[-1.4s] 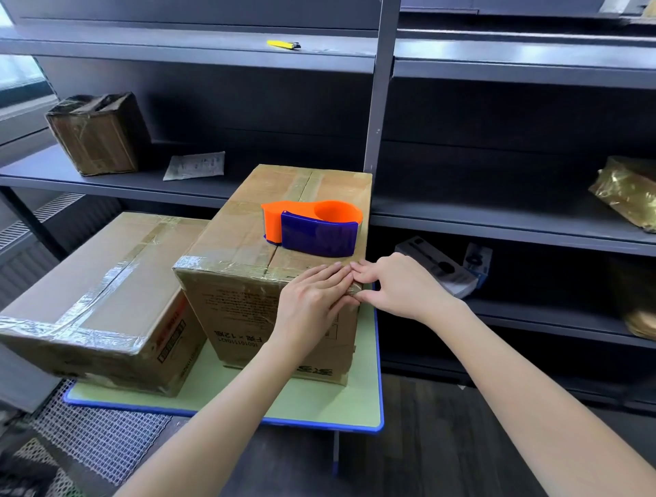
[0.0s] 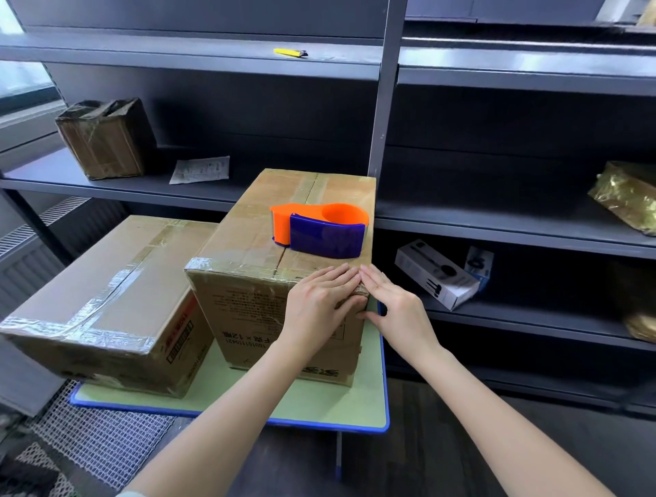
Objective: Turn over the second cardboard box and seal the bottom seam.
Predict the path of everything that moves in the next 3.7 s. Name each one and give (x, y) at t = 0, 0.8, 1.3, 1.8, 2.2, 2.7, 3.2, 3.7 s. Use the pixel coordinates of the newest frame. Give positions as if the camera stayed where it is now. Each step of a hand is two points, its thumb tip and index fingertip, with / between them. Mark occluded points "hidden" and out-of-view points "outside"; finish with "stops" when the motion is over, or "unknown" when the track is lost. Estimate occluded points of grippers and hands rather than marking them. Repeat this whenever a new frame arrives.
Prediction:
orange and blue tape dispenser: (320, 230) (306, 229) (286, 228) (164, 208) (167, 208) (152, 259) (155, 280) (149, 280)
left hand: (363, 294)/(359, 276) (282, 270)/(291, 265) (264, 258)/(269, 247) (161, 220)/(156, 214) (146, 227)/(145, 213) (143, 269)/(147, 258) (148, 305)/(147, 294) (157, 296)/(149, 270)
right hand: (361, 315)/(360, 267) (327, 250)/(330, 228) (287, 228)/(297, 206) (173, 215)/(169, 208) (181, 234)/(190, 219) (223, 263)/(237, 263) (230, 264)/(239, 266) (231, 278)/(235, 251)

